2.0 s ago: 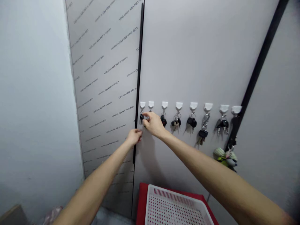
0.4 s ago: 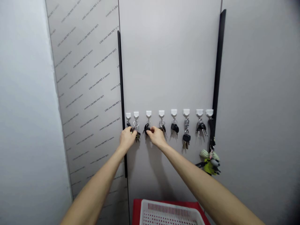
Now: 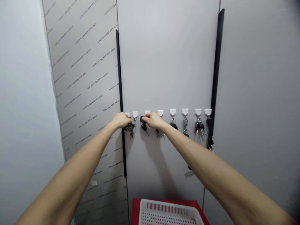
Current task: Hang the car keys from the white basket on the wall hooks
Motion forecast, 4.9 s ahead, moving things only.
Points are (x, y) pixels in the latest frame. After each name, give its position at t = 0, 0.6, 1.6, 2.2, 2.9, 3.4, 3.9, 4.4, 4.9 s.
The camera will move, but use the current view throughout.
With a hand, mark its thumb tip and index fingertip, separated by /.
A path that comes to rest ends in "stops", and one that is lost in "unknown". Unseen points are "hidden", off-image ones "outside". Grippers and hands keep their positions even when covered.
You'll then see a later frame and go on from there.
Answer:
small black key pair: (135, 136) (150, 157) hidden hidden hidden hidden hidden hidden hidden
keys with round wheel charm: (130, 128) (156, 176) hidden hidden hidden hidden hidden hidden hidden
keys with large black fob: (143, 124) (174, 210) outside hidden hidden hidden hidden hidden hidden
black and silver key bunch: (160, 133) (160, 133) (161, 126) (165, 117) outside hidden hidden hidden hidden
black-headed car key bunch: (174, 126) (174, 126) (173, 120) hidden hidden hidden hidden hidden hidden
keys with silver carabiner: (186, 128) (186, 128) (186, 128) (186, 128) (186, 128) (186, 128) (194, 123) (187, 135) (195, 131)
bunch of long slim keys: (199, 127) (199, 127) (199, 127) (199, 127) (207, 117) outside outside hidden hidden
strap keychain with green charms: (210, 144) (210, 144) (210, 144) (210, 144) (210, 144) (210, 144) (222, 143) (208, 200) (211, 209)
left hand: (131, 120)/(129, 123) (151, 171)/(153, 175) (164, 129)/(164, 130) (165, 114)/(164, 116) outside (183, 158)/(179, 151) (192, 118)/(193, 120) (181, 125)/(182, 127) (193, 127)/(195, 129)
right hand: (143, 118)/(143, 121) (178, 212)/(174, 215) (179, 118)/(177, 122) (192, 195)/(185, 189) (204, 116)/(202, 112) (207, 167)/(203, 158) (222, 118)/(216, 120) (198, 163)/(197, 167) (195, 178)/(196, 184)

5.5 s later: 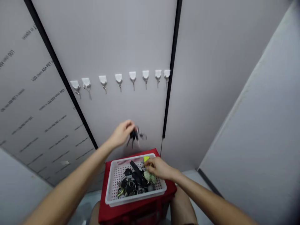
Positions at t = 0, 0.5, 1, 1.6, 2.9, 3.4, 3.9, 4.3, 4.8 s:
strap keychain with green charms: (148, 173) (144, 172) (144, 172) (144, 162) (183, 158) (172, 115) (168, 118) (158, 121) (158, 121)
left hand: (135, 126)/(135, 130) (129, 146)/(129, 152) (134, 113)/(138, 132) (133, 173)/(136, 173) unknown
right hand: (148, 167)/(144, 168) (147, 131)/(148, 142) (151, 112)/(150, 129) (142, 188)/(139, 175) (167, 125)/(167, 120) (174, 82)/(175, 83) (168, 89)/(167, 88) (150, 144)/(145, 141) (146, 171)/(143, 168)

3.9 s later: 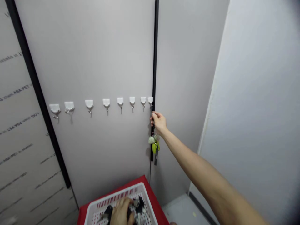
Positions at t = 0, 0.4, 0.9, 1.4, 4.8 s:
black-headed car key bunch: hidden hidden (128, 208) (125, 205) (179, 201)
left hand: (128, 212)/(133, 203) (123, 215)/(124, 207) (120, 210)/(123, 202) (122, 197)/(120, 190) unknown
right hand: (153, 113)/(152, 112) (138, 172)/(133, 168) (134, 210)/(130, 206) (123, 200)/(122, 205) (183, 202)/(179, 200)

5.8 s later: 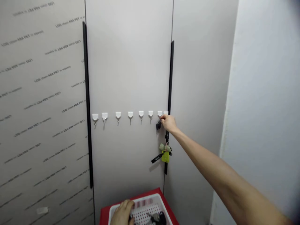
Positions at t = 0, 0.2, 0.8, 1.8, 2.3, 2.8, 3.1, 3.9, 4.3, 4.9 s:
keys with silver carabiner: hidden hidden hidden hidden hidden hidden (137, 223) (136, 198) (136, 188) (142, 129)
bunch of long slim keys: hidden (158, 223) (155, 224) (148, 134) (149, 126) (152, 125) stops
left hand: (127, 223)/(134, 205) outside/(132, 213) outside/(131, 224) (146, 138)/(146, 131) (146, 136)/(145, 129) outside/(134, 218) (133, 221)/(135, 216) (133, 195)/(134, 195) (135, 175)/(138, 176) (142, 133)/(143, 127)
right hand: (163, 119)/(159, 119) (163, 129)/(160, 125) (158, 220)/(155, 221) (152, 130)/(151, 129) (155, 122)/(152, 119) outside (141, 213)/(141, 219) (141, 187)/(140, 190) (137, 184)/(134, 182) (141, 123)/(141, 125)

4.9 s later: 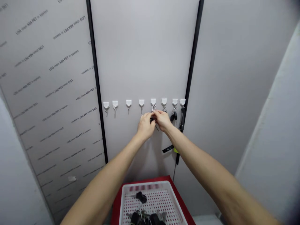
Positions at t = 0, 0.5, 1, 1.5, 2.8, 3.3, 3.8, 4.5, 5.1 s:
small black key pair: (141, 198) (141, 198) (142, 197) (141, 166) (141, 116) stops
black and silver key bunch: hidden hidden hidden hidden hidden (138, 192) (140, 181) (131, 163) (125, 118)
left hand: (153, 122)/(155, 116) (146, 191)/(149, 186) (138, 201)/(140, 198) (142, 171)/(141, 167) outside/(143, 219) (137, 189)/(137, 190) (134, 175)/(135, 174) (131, 155)/(131, 154) (127, 119)/(126, 115)
right hand: (152, 111)/(153, 113) (151, 183)/(144, 177) (145, 201)/(143, 199) (146, 165)/(145, 168) outside/(149, 220) (156, 194)/(149, 194) unknown

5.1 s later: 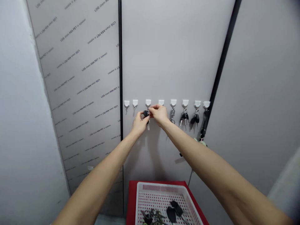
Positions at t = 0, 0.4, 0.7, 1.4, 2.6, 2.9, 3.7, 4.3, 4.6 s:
keys with round wheel charm: (154, 218) (154, 218) (154, 218) (155, 208) (141, 140) (135, 117) (134, 120) stops
keys with large black fob: (174, 211) (174, 211) (174, 211) (174, 211) (174, 211) (174, 211) (176, 214) (156, 176) (129, 130)
left hand: (148, 118)/(146, 114) (146, 130)/(145, 124) (150, 193)/(152, 187) (152, 193)/(153, 188) (140, 133)/(141, 133) (133, 111)/(134, 112) (164, 206)/(166, 202) (158, 175)/(158, 172) (135, 134)/(134, 131)
right hand: (149, 109)/(149, 109) (151, 115)/(149, 112) (158, 189)/(154, 187) (156, 203)/(152, 202) (143, 125)/(144, 126) (136, 106)/(136, 105) (180, 218)/(174, 212) (154, 169)/(154, 170) (133, 126)/(132, 125)

